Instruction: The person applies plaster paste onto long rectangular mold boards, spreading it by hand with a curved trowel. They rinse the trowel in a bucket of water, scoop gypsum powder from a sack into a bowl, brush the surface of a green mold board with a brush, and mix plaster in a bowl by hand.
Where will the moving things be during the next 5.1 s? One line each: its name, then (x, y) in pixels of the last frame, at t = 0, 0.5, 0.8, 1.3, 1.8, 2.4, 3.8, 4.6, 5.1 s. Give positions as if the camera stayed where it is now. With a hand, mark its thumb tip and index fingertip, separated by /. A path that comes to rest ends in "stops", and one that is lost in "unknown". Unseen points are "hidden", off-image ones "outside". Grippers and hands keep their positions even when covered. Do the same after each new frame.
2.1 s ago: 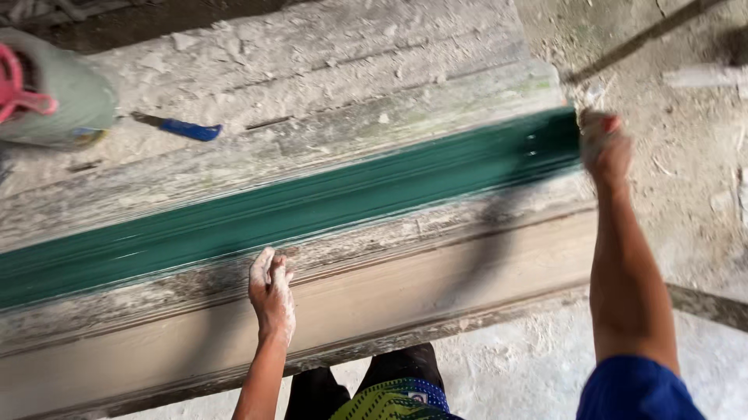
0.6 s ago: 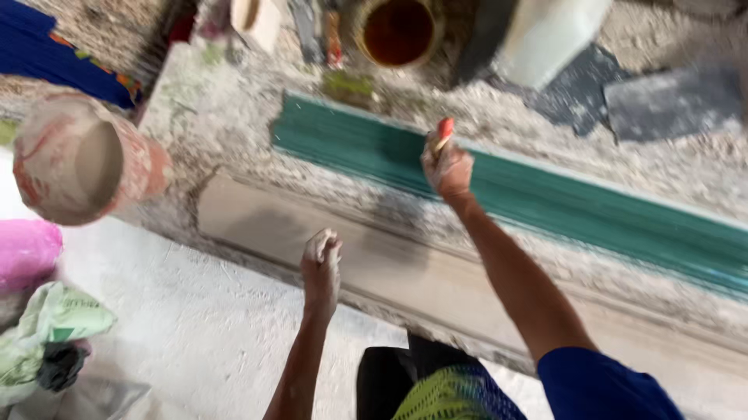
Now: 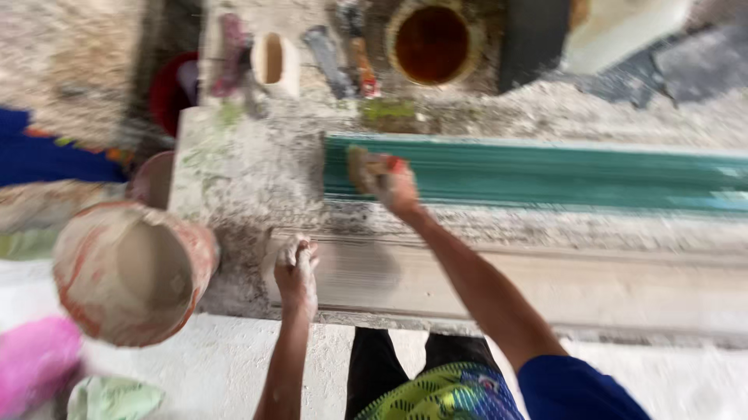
wide paintbrush with red-tipped wooden handle: (374, 168) (575, 186) (352, 181) (532, 202) outside (463, 186) outside outside outside
left hand: (306, 244)/(305, 236) (325, 216)/(324, 209) (296, 216)/(293, 207) (373, 230)/(363, 222) (440, 239)/(428, 231) (369, 250)/(361, 242) (628, 241)/(611, 231) (729, 242)/(708, 237) (739, 233)/(703, 229)
right hand: (374, 165)/(377, 161) (558, 176)/(568, 173) (343, 180)/(347, 173) (526, 201)/(534, 191) outside (450, 201)/(457, 177) outside outside outside

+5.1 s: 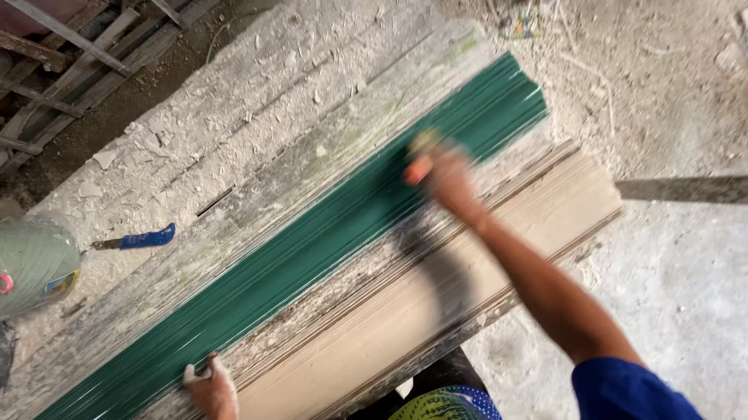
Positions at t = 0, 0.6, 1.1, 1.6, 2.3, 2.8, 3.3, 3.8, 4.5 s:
wide paintbrush with red-tipped wooden handle: (421, 157) (542, 43) (232, 256) (3, 406) outside outside outside outside outside
left hand: (213, 353)/(186, 369) (220, 346)/(195, 353) (218, 376)/(207, 355) outside outside outside outside outside outside
right hand: (425, 173)/(426, 146) (521, 46)/(524, 57) (249, 239)/(261, 235) (39, 383)/(32, 370) outside outside outside outside outside

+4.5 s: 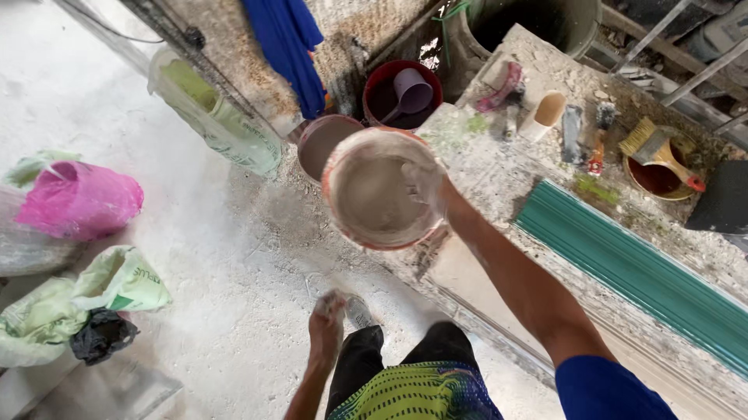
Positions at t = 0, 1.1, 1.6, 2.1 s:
left hand: (340, 302)/(347, 305) (335, 198)/(329, 192) (366, 174)/(358, 169) (366, 175)/(356, 166)
right hand: (409, 174)/(412, 171) (412, 193)/(424, 197) (364, 214)/(355, 187) (393, 218)/(400, 203)

